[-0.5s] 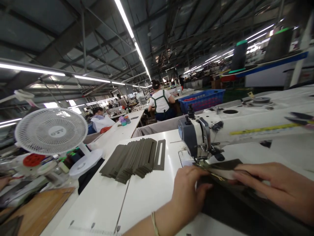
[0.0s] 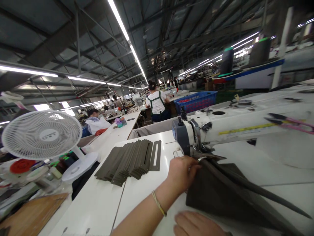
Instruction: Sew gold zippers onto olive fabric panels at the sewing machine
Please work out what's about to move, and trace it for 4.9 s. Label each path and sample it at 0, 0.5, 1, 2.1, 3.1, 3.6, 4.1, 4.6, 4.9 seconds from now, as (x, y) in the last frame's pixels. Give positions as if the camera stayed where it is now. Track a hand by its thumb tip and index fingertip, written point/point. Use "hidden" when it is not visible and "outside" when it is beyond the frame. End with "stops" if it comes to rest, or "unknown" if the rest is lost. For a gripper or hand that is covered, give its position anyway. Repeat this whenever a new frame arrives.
olive fabric panel with gold zipper: (228, 193) (234, 196) (231, 199) (237, 200) (232, 188) (231, 186) (220, 174) (218, 169) (217, 168)
left hand: (197, 166)/(198, 165) (198, 195)/(199, 196) (197, 184)/(196, 183) (199, 175)/(201, 175) (200, 188)/(204, 186) (199, 181)/(202, 181) (197, 176)/(199, 177) (196, 178)/(200, 177) (200, 178)/(202, 178)

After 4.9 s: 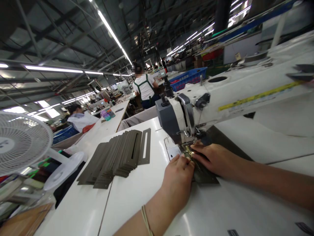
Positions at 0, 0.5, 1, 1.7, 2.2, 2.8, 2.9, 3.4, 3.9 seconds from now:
olive fabric panel with gold zipper: (212, 152) (212, 151) (217, 153) (217, 147) (209, 142) (212, 145) (212, 144) (208, 141) (209, 143)
left hand: (193, 168)/(195, 167) (189, 167)/(194, 168) (188, 169)/(194, 167) (188, 164)/(194, 164) (191, 169)/(188, 157) (187, 169)/(191, 168) (187, 167)/(191, 167) (185, 162)/(189, 161) (187, 162)/(191, 164)
right hand: (194, 152)/(189, 150) (191, 147)/(192, 150) (208, 178)/(193, 167) (204, 163)/(190, 165) (195, 155)/(188, 159) (205, 165)/(192, 163) (204, 163)/(191, 162) (199, 156)/(188, 158) (202, 158)/(190, 157)

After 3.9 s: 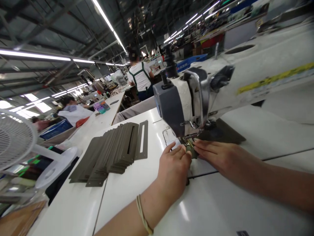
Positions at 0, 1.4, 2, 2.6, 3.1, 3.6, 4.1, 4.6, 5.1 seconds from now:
olive fabric panel with gold zipper: (213, 134) (210, 134) (254, 161) (246, 161) (236, 153) (248, 169) (238, 165) (238, 164) (234, 159)
left hand: (188, 156)/(193, 158) (187, 153)/(187, 154) (223, 182)/(227, 174) (185, 160)/(186, 171) (283, 199)/(278, 183) (203, 171)/(203, 166) (187, 154)/(191, 155) (187, 152)/(192, 154) (187, 147)/(188, 151)
right hand: (205, 151)/(192, 150) (198, 148)/(189, 150) unknown

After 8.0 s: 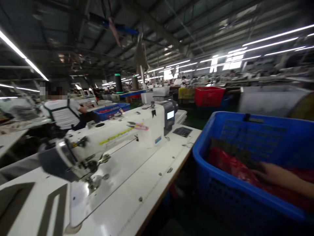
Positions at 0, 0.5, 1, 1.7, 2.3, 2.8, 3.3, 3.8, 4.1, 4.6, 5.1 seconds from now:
olive fabric panel with gold zipper: hidden (252, 155) (169, 161) (143, 186) (146, 184) (137, 207) (137, 206) (141, 202) (138, 203) (135, 199) (134, 200)
olive slotted zipper facing strip: hidden hidden (53, 231) outside stops

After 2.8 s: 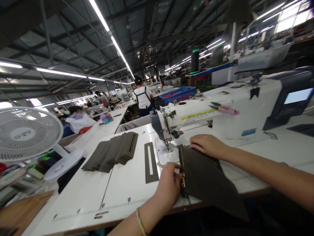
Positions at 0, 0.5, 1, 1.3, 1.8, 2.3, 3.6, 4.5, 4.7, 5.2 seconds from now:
olive fabric panel with gold zipper: (209, 176) (208, 176) (213, 175) (211, 173) (207, 168) (207, 169) (204, 169) (201, 173) (198, 170) (199, 174)
olive slotted zipper facing strip: (151, 161) (151, 161) (151, 161) (151, 161) (151, 161) (151, 161) (151, 161) (161, 187) (161, 184) (164, 185)
left hand: (179, 173)/(182, 168) (194, 197)/(184, 157) (195, 202)/(184, 161) (193, 189)/(184, 158) (195, 197)/(183, 157) (199, 195)/(182, 159) (199, 200)/(180, 152) (160, 212)/(161, 183) (151, 188)/(159, 173) (156, 165)/(161, 160)
right hand: (190, 143)/(194, 147) (195, 140)/(203, 140) (197, 140)/(205, 146) unknown

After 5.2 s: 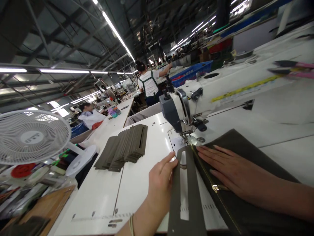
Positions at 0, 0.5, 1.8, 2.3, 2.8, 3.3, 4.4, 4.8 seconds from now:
olive fabric panel with gold zipper: (240, 180) (237, 180) (233, 166) (235, 169) (232, 172) (226, 159) (224, 157) (222, 158)
olive slotted zipper facing strip: (185, 189) (207, 183) (197, 174) (206, 176) (208, 179) (206, 168) (203, 166) (203, 166)
left hand: (173, 167)/(180, 161) (192, 166)/(199, 165) (184, 164)/(193, 156) (194, 163)/(201, 159) (197, 164)/(200, 158) (193, 151)/(196, 150) (191, 149)/(195, 149) (190, 149)/(193, 148)
right hand: (211, 170)/(195, 153) (212, 168)/(195, 152) (202, 163)/(194, 147) (210, 172)/(193, 154) (213, 174)/(194, 156) (206, 158)/(189, 145) (206, 159)/(188, 142) (203, 156)/(187, 142)

